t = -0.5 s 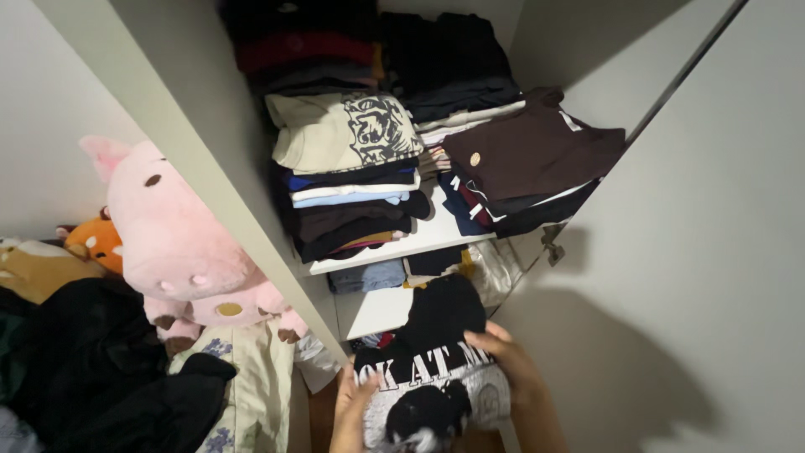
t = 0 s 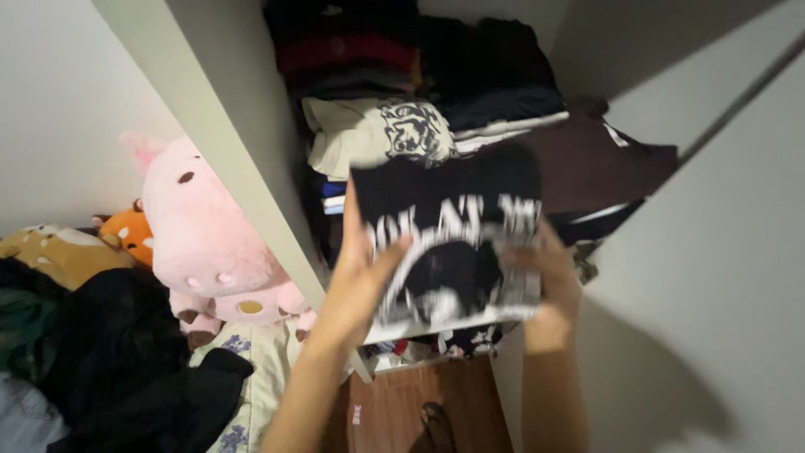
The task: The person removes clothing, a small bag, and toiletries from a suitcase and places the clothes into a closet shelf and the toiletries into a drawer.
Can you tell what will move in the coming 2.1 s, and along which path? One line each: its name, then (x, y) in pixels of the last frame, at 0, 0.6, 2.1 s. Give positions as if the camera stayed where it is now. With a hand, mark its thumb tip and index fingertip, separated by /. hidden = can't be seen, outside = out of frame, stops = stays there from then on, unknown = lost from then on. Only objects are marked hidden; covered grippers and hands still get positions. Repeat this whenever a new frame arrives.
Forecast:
folded black printed T-shirt: (447, 239) (371, 38) hidden
left hand: (414, 239)/(357, 172) (307, 8)/outside outside
right hand: (507, 256)/(519, 215) outside outside

